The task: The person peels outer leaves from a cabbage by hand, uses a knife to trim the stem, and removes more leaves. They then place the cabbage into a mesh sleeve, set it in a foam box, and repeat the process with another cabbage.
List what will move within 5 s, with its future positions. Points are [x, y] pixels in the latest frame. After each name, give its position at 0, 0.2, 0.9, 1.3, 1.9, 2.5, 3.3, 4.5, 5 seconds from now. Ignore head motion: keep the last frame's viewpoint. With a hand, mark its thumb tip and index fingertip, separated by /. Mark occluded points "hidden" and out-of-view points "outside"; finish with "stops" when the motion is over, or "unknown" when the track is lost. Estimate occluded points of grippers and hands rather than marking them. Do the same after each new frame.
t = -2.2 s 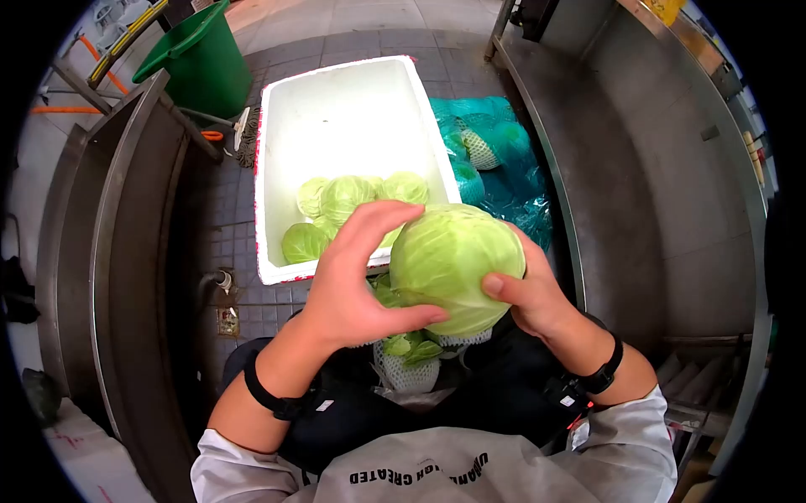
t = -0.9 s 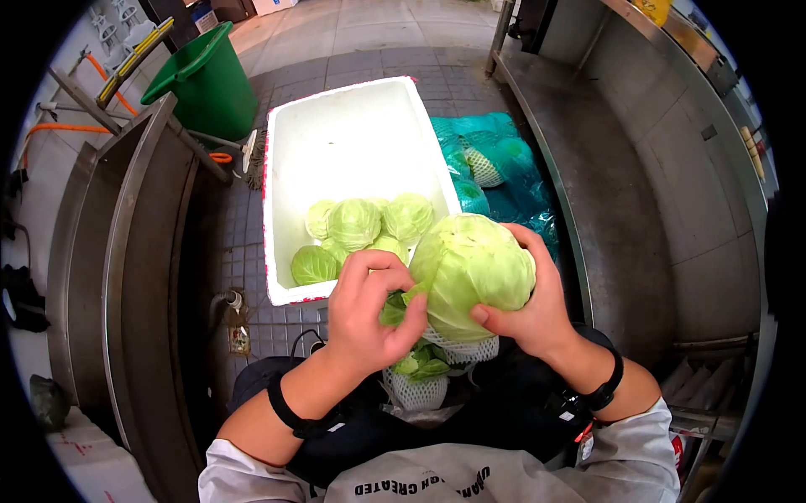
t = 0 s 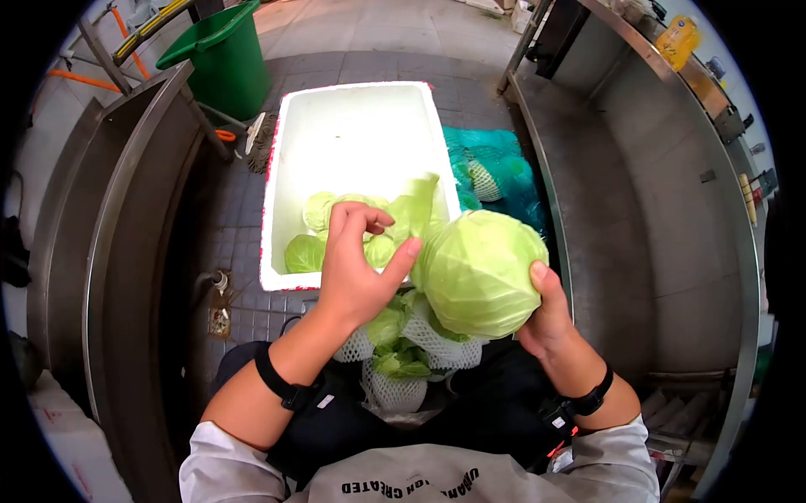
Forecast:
large pale green cabbage: [485, 273] [487, 268] [522, 246] [555, 230] [594, 214] [472, 269] [484, 263] [420, 245] [416, 242]
large outer cabbage leaf: [416, 214] [404, 217] [397, 231] [412, 251] [433, 324] [403, 355] stops
left hand: [388, 231]/[384, 215] [389, 240]/[366, 176] [419, 283]/[411, 255] [406, 281]/[420, 269] [424, 349]/[431, 324] [457, 345]/[434, 216] [460, 324]/[486, 273] [429, 266]/[388, 237] [429, 268]/[375, 235]
right hand: [534, 257]/[490, 238] [549, 241]/[491, 227] [572, 224]/[512, 212] [571, 230]/[524, 214] [597, 219]/[550, 201] [530, 226]/[467, 229] [509, 278]/[499, 229] [444, 291]/[472, 271] [451, 283]/[463, 273]

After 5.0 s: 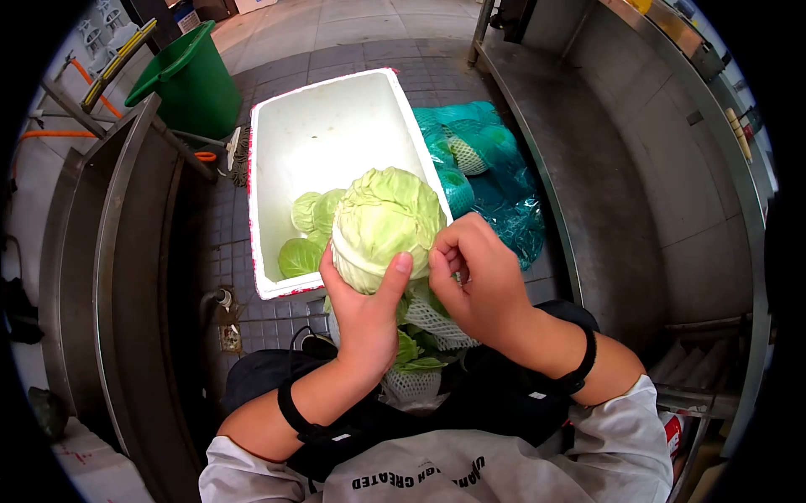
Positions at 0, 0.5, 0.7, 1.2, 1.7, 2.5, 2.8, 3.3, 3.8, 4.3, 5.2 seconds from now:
large pale green cabbage: [388, 229] [378, 223] [389, 226] [391, 230] [388, 231] [384, 229] [359, 217] [385, 225] [378, 227] [374, 229] [365, 222]
left hand: [402, 253]/[349, 228] [383, 237]/[343, 222] [404, 249]/[345, 226] [413, 262]/[338, 227] [422, 263]/[330, 225] [405, 253]/[340, 225] [337, 229]/[337, 210] [363, 239]/[363, 217] [369, 243]/[354, 218] [374, 246]/[344, 223] [320, 221]/[356, 204]
right hand: [428, 265]/[437, 253] [443, 311]/[438, 295] [435, 257]/[446, 230] [444, 254]/[451, 243] [439, 253]/[442, 235] [425, 296]/[421, 287] [438, 323]/[435, 308] [413, 279]/[425, 256] [409, 277]/[425, 245] [416, 276]/[418, 263] [430, 332]/[431, 322]

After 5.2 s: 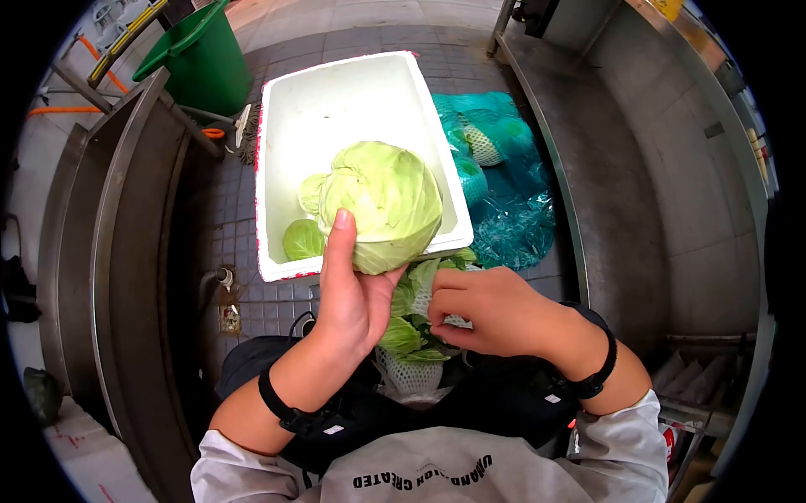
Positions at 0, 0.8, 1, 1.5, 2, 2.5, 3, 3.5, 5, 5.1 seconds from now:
large pale green cabbage: [382, 206] [387, 217] [385, 218] [373, 204] [382, 190] [396, 202] [404, 205] [408, 215] [402, 208] [418, 213]
left hand: [333, 203]/[372, 186] [366, 222]/[374, 207] [373, 222]/[369, 209] [337, 206]/[357, 191] [303, 188]/[374, 172] [341, 202]/[391, 187] [401, 247]/[355, 190] [440, 276]/[331, 199] [433, 265]/[327, 194] [443, 274]/[350, 207]
right hand: [442, 328]/[445, 317] [419, 258]/[441, 242] [423, 254]/[439, 245] [416, 332]/[418, 326] [464, 296]/[449, 286] [466, 240]/[467, 243] [464, 237]/[480, 208] [466, 253]/[483, 234] [490, 261]/[482, 222] [506, 254]/[490, 191]

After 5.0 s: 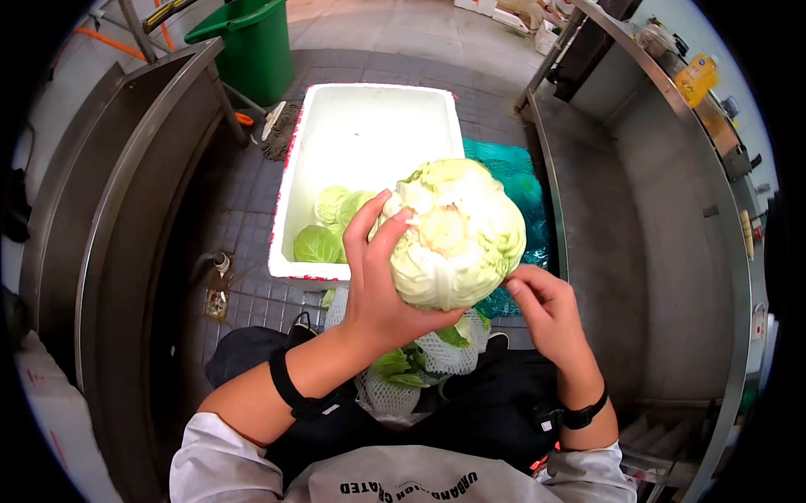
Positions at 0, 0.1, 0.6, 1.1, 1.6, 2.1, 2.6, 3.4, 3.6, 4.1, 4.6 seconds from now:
large pale green cabbage: [451, 234] [464, 240] [487, 266] [476, 269] [484, 270] [483, 267] [471, 278] [443, 267] [453, 268] [437, 251] [459, 273]
left hand: [458, 288]/[401, 206] [464, 297]/[422, 222] [485, 336]/[448, 221] [475, 346]/[431, 208] [476, 337]/[421, 206] [476, 339]/[412, 204] [408, 290]/[434, 225] [403, 290]/[413, 207] [416, 295]/[416, 196] [383, 264]/[411, 192] [438, 302]/[424, 202]
right hand: [502, 295]/[499, 261] [524, 287]/[514, 236] [536, 269]/[489, 235] [527, 281]/[484, 239] [525, 286]/[491, 241] [518, 287]/[489, 245] [460, 357]/[523, 238] [519, 297]/[530, 260] [521, 286]/[530, 269] [496, 340]/[507, 329] [527, 297]/[539, 283]

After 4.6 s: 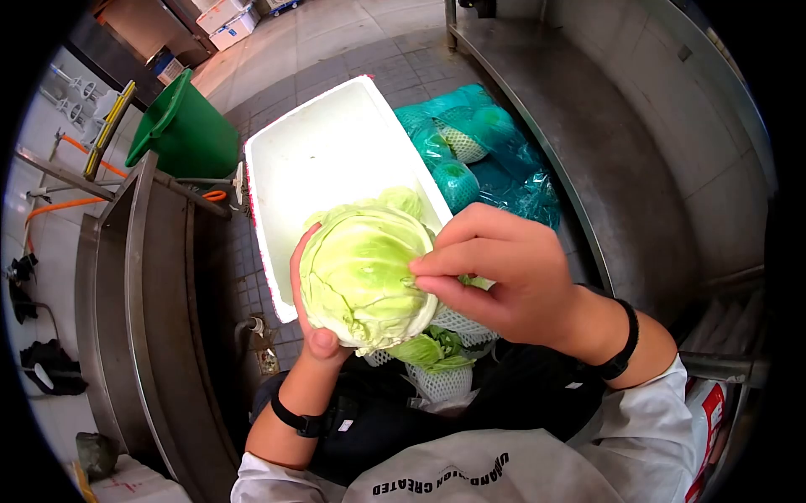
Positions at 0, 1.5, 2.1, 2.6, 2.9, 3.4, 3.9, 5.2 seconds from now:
large pale green cabbage: [370, 277] [361, 273] [361, 276] [364, 273] [369, 272] [367, 273] [377, 283] [346, 271]
left hand: [325, 328]/[325, 220] [323, 327]/[309, 220] [343, 348]/[291, 223] [356, 337]/[290, 227] [360, 334]/[297, 225] [341, 331]/[298, 222] [346, 336]/[316, 223] [277, 308]/[323, 218]
right hand: [428, 283]/[428, 265] [430, 287]/[422, 274] [436, 286]/[434, 276] [435, 280]/[442, 276] [434, 274]/[438, 270] [432, 273]/[434, 264] [444, 302]/[448, 292] [436, 295]/[431, 282]

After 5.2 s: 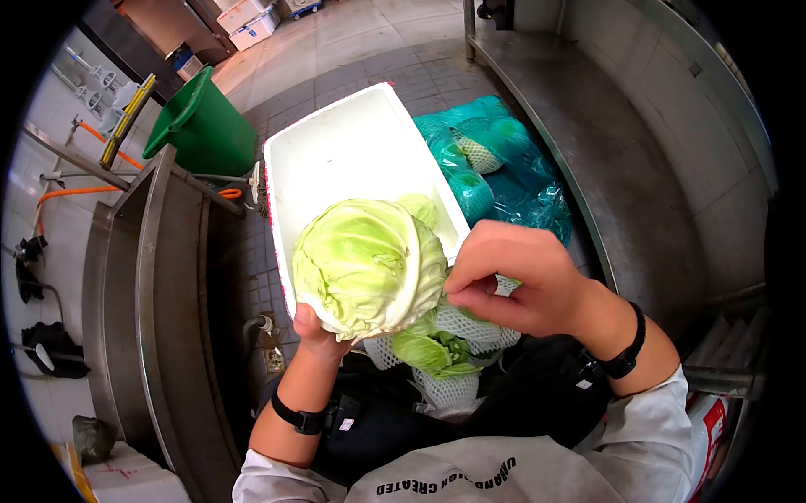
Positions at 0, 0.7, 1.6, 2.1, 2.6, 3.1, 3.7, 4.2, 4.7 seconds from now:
large pale green cabbage: [368, 268] [392, 280] [357, 262] [346, 253] [328, 244] [333, 245] [323, 243] [232, 218] [265, 221]
left hand: [302, 299]/[346, 217] [348, 316]/[354, 219] [276, 294]/[329, 215] [270, 278]/[322, 214] [293, 259]/[285, 217] [292, 255]/[294, 228] [257, 257]/[319, 219] [183, 265]/[223, 199] [197, 256]/[249, 197]
right hand: [455, 293]/[452, 280] [456, 286]/[457, 278] [451, 334]/[458, 326] [456, 324]/[453, 316] [449, 305]/[439, 286] [442, 297]/[431, 286] unknown

